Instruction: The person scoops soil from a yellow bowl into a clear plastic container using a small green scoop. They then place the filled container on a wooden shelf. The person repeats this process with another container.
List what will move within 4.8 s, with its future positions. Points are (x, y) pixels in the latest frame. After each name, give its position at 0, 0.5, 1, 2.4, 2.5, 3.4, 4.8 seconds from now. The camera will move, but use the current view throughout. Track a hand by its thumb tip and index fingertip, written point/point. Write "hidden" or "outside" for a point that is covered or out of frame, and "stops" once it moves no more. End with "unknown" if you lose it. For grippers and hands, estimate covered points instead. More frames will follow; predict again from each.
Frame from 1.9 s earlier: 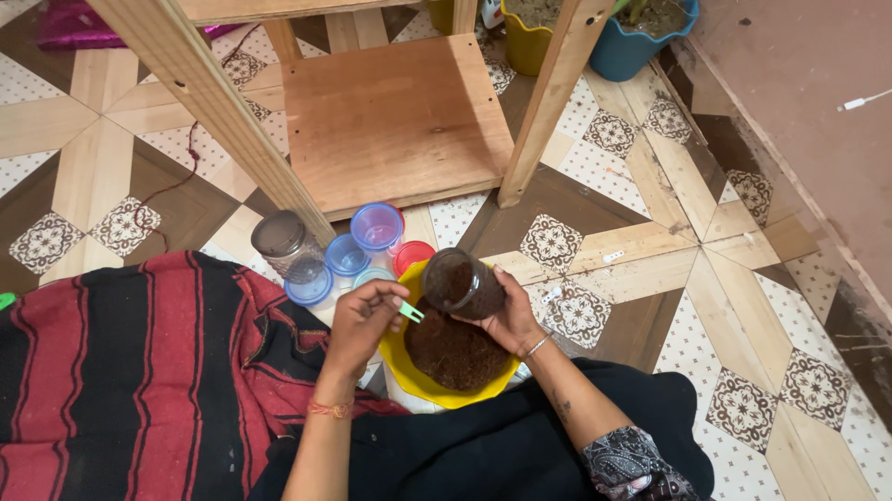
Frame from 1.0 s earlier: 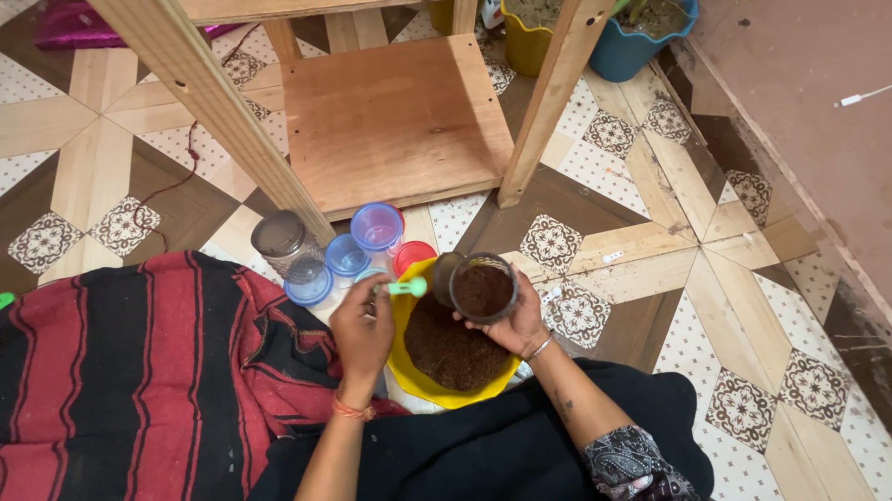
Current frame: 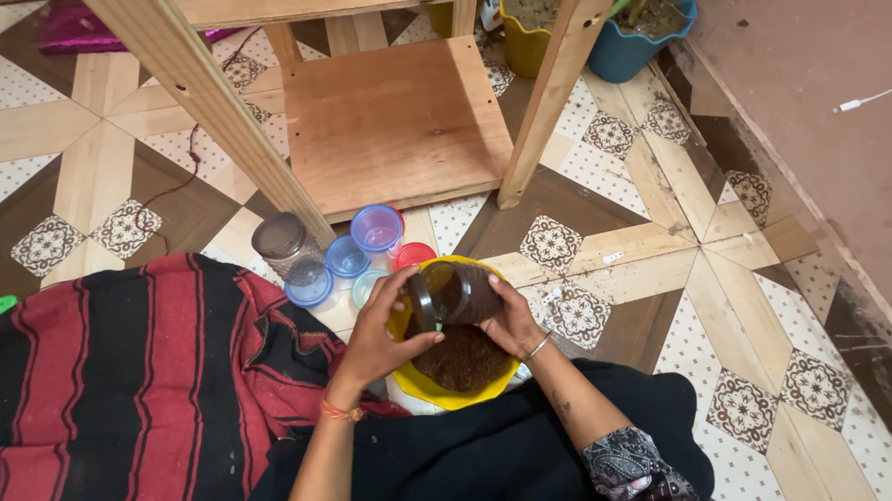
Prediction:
dark textured plastic jar: (460, 294) (452, 295) (452, 296) (453, 305) (453, 307) (455, 299) (446, 309)
dark round jar lid: (421, 305) (413, 306) (414, 307) (414, 312) (414, 314) (415, 308) (403, 306)
left hand: (440, 339)/(417, 267) (433, 341)/(412, 272) (430, 339)/(419, 274) (426, 350)/(431, 290) (427, 348)/(430, 288) (429, 340)/(423, 279) (423, 320)/(412, 273)
right hand: (492, 274)/(465, 267) (469, 306)/(461, 256) (467, 317)/(465, 256) (470, 308)/(457, 272) (471, 303)/(456, 273) (470, 317)/(469, 268) (453, 343)/(454, 284)

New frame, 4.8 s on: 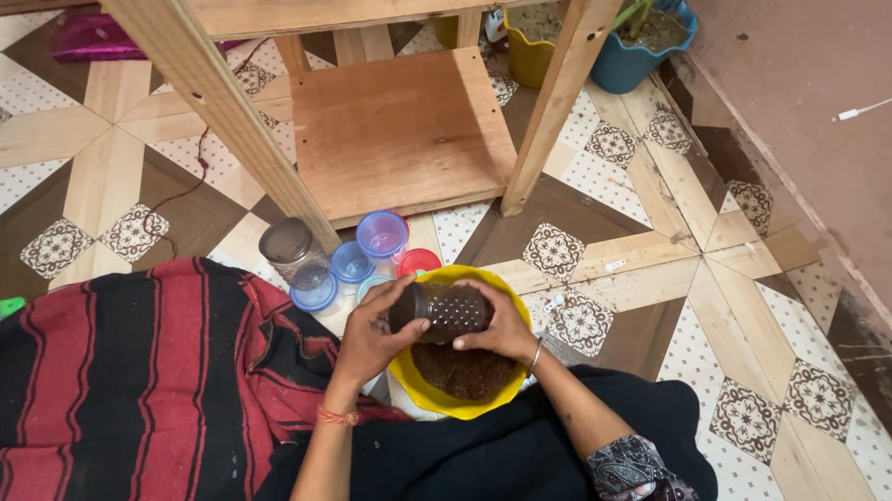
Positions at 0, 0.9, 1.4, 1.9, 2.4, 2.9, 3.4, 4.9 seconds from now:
dark textured plastic jar: (449, 313) (447, 323) (458, 288) (496, 89) outside outside outside outside
dark round jar lid: (406, 310) (410, 314) (454, 267) (524, 35) hidden hidden hidden hidden
left hand: (425, 325)/(415, 277) (428, 335)/(427, 285) (442, 321)/(410, 261) (443, 327)/(438, 290) (446, 334)/(446, 299) (447, 338)/(448, 302) (446, 340)/(447, 303) (443, 363)/(451, 327)
right hand: (456, 347)/(456, 288) (462, 344)/(454, 299) (465, 324)/(463, 274) (483, 146)/(518, 82) outside outside (399, 24)/outside (377, 258)/(384, 191)

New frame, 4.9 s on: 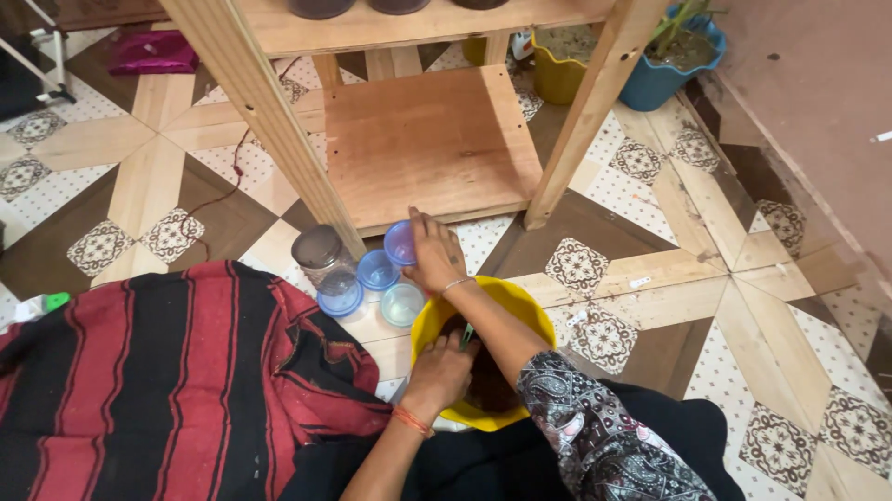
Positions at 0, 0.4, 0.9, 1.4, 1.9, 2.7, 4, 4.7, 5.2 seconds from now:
small green scoop: (467, 334) (467, 329) (474, 329) (474, 329) (474, 329) (474, 329) (474, 336) (485, 323) (487, 337)
translucent pinkish plastic container: (406, 249) (445, 241) (509, 354) (499, 343) (514, 313) (532, 298) (536, 310) (529, 309) (522, 313)
blue round container lid: (403, 242) (456, 222) (487, 330) (480, 335) (470, 327) hidden (482, 375) stops
left hand: (466, 377)/(474, 341) (463, 345)/(464, 322) (483, 344)/(480, 291) (510, 367)/(490, 306) (483, 326)/(470, 299) (490, 384)/(473, 361) (477, 336)/(476, 317) (478, 335)/(480, 327) (474, 343)/(482, 342)
right hand: (404, 271)/(414, 206) (443, 245)/(462, 200) (512, 313)/(485, 317) (502, 308)/(481, 310) (540, 286)/(508, 287) (568, 281)/(529, 277) (573, 291)/(532, 287) (566, 293)/(528, 288) (555, 295)/(519, 293)

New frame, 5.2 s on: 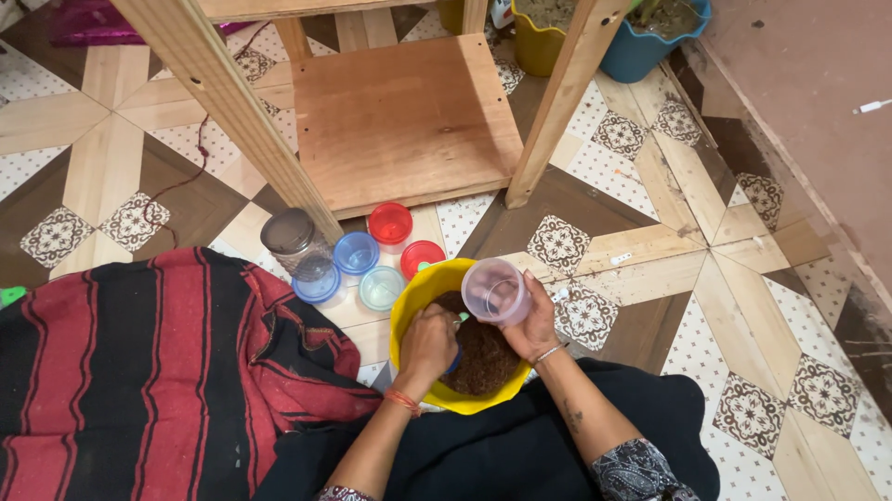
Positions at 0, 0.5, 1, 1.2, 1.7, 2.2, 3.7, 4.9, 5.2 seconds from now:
small green scoop: (461, 317) (464, 319) (464, 317) (466, 318) (459, 328) (463, 338) (430, 283) (463, 332) (454, 330)
left hand: (450, 324)/(459, 322) (449, 325)/(461, 316) (447, 323)/(456, 316) (446, 327)/(460, 315) (443, 331)/(456, 319) (452, 339)/(465, 329) (407, 293)/(413, 278) (450, 332)/(467, 322) (459, 336)/(451, 304)
right hand: (530, 273)/(494, 272) (527, 273)/(493, 271) (527, 271)/(493, 268) (527, 272)/(492, 269) (526, 272)/(492, 268) (525, 272)/(492, 268) (512, 272)/(481, 271) stops

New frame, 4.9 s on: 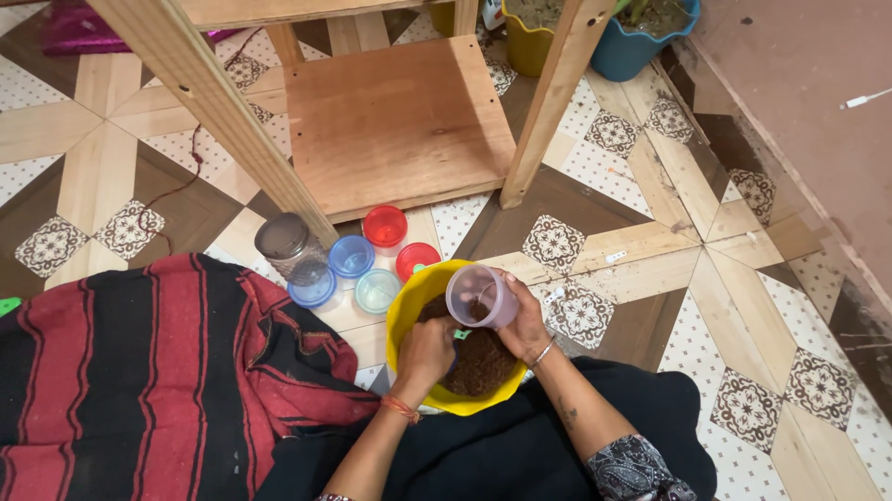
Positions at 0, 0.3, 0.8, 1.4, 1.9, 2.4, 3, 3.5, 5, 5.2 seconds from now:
small green scoop: (459, 334) (450, 331) (445, 323) (445, 323) (445, 323) (439, 322) (448, 331) (456, 339) (455, 305) (447, 288)
blue round container lid: (444, 359) (445, 359) (440, 336) (366, 280) stops
left hand: (447, 334)/(464, 324) (455, 338)/(447, 306) (444, 364)/(437, 290) (389, 289)/(361, 276) (375, 276)/(368, 264) (440, 336)/(445, 322) (433, 325)/(435, 321) (439, 346)/(455, 336) (426, 316)/(443, 304) (418, 301)/(429, 289)

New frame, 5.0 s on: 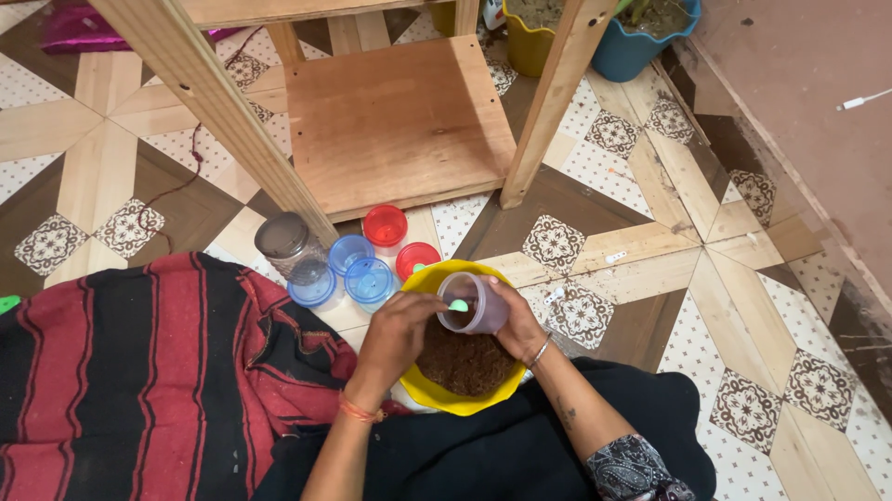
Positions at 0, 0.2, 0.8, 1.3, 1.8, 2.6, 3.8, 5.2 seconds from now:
small green scoop: (454, 306) (446, 289) (446, 325) (446, 349) (454, 346) (448, 333) (427, 330) (437, 324)
left hand: (426, 317)/(442, 305) (417, 302)/(429, 290) (419, 330)/(422, 335) (438, 340)/(445, 338) (440, 334)/(447, 328) (434, 326)/(443, 321) (417, 317)/(426, 315) (421, 328)/(433, 319)

